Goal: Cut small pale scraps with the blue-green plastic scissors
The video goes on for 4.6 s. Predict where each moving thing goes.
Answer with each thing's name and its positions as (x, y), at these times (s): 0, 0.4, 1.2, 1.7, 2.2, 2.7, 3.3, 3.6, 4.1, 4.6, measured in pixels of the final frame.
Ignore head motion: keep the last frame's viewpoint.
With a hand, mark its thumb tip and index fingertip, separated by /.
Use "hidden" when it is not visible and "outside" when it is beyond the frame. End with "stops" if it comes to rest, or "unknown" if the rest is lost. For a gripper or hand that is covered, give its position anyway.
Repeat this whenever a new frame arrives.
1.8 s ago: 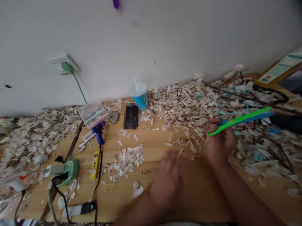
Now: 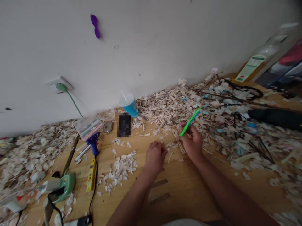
blue-green plastic scissors: (190, 122) (163, 135) (158, 142) stops
small pale scrap: (157, 139) (154, 137) (147, 138) (148, 138) (148, 138) (148, 138) (146, 138) stops
left hand: (166, 151)/(165, 152) (152, 136)/(149, 136) (152, 138)/(149, 138) (152, 137)/(150, 138) (153, 138)/(151, 139) (151, 138)/(151, 139) (149, 140)/(151, 139) (149, 140)/(150, 140) stops
right hand: (180, 129)/(180, 125) (167, 143)/(166, 138) (165, 149)/(164, 148) (164, 149)/(164, 148) (164, 149)/(163, 147) (164, 149)/(163, 147) (163, 150)/(163, 150) stops

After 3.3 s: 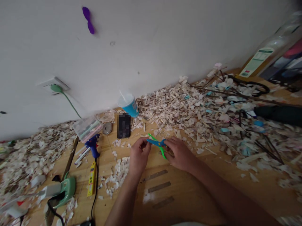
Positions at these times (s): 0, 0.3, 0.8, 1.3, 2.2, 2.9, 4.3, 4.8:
blue-green plastic scissors: (159, 144) (159, 144) (159, 145) (159, 144) (159, 144) (160, 144) (163, 141) (166, 145)
small pale scrap: (148, 140) (147, 139) (148, 141) (147, 141) (148, 140) (149, 143) (151, 141) (157, 146)
left hand: (151, 142)/(152, 141) (151, 142)/(151, 142) (152, 144)/(153, 143) (150, 144)/(153, 143) (151, 143)/(152, 146) (153, 143)/(152, 145) (151, 141)/(151, 140) (157, 147)/(156, 145)
right hand: (166, 151)/(165, 151) (166, 150)/(165, 151) (166, 153)/(166, 153) (164, 151)/(166, 152) (165, 151)/(165, 151) (167, 150)/(165, 146) (163, 147)/(164, 145) (161, 148)/(162, 145)

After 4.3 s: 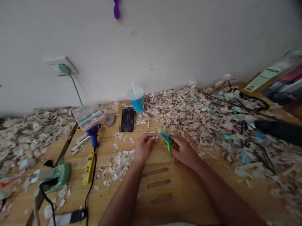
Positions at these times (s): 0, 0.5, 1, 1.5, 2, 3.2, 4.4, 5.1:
small pale scrap: (156, 137) (161, 143) (155, 139) stops
left hand: (156, 137)/(156, 137) (162, 144)/(160, 142) (154, 137)/(152, 139) (155, 138)/(154, 138) (156, 138)/(156, 139) (153, 136)/(152, 136) (154, 136)/(154, 137) (153, 137)/(151, 136)

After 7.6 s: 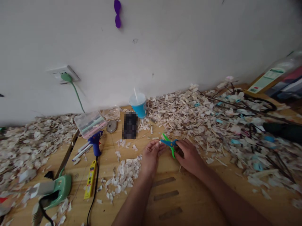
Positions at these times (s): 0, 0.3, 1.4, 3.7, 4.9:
blue-green plastic scissors: (170, 144) (177, 147) (179, 146) (177, 145) (178, 134)
small pale scrap: (160, 143) (168, 148) (169, 147) hidden hidden
left hand: (160, 143)/(159, 142) (169, 149)/(167, 148) (170, 149)/(169, 148) (175, 103)/(171, 98) (180, 81)/(177, 74)
right hand: (176, 151)/(173, 147) (172, 150)/(172, 146) (172, 149)/(171, 144) (168, 148)/(167, 141) (171, 137)/(169, 134)

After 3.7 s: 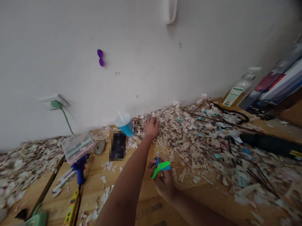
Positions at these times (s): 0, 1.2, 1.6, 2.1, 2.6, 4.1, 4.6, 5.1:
blue-green plastic scissors: (160, 166) (162, 154) (161, 153) (159, 151) (163, 154) (164, 149) stops
left hand: (160, 121)/(157, 117) (159, 103)/(157, 97) (163, 110)/(162, 104) (157, 121)/(159, 118) (177, 131)/(176, 121) (165, 119)/(166, 111) (160, 116)/(161, 111) (151, 116)/(152, 113)
right hand: (152, 171)/(150, 163) (154, 159)/(154, 155) (154, 158)/(153, 155) (154, 158)/(151, 156) (157, 159)/(154, 156) (157, 155)/(156, 155) (159, 154)/(157, 153) (160, 155)/(158, 155)

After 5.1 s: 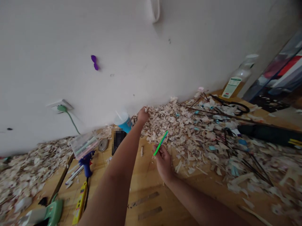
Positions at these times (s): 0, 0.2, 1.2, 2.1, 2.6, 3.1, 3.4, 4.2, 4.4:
blue-green plastic scissors: (161, 143) (160, 144) (157, 145) (146, 158) (155, 148) (171, 134) (161, 152) (158, 150) (156, 160)
long folded pale strip: (142, 151) (142, 151) (142, 151) (148, 155) (151, 157) hidden hidden (146, 157) (142, 157)
left hand: (149, 113)/(150, 110) (149, 112)/(149, 111) (151, 109)/(152, 101) (133, 150)/(137, 147) (145, 157)/(146, 152) (155, 157)/(156, 148) (151, 159)/(154, 153) (137, 157)/(138, 152) (134, 155)/(135, 152)
right hand: (154, 149)/(154, 149) (154, 150)/(153, 150) (152, 150)/(151, 151) (145, 164)/(144, 154) (151, 153)/(152, 144) (160, 141)/(164, 134) (150, 156)/(154, 146) (158, 161)/(158, 150) (161, 168)/(159, 159)

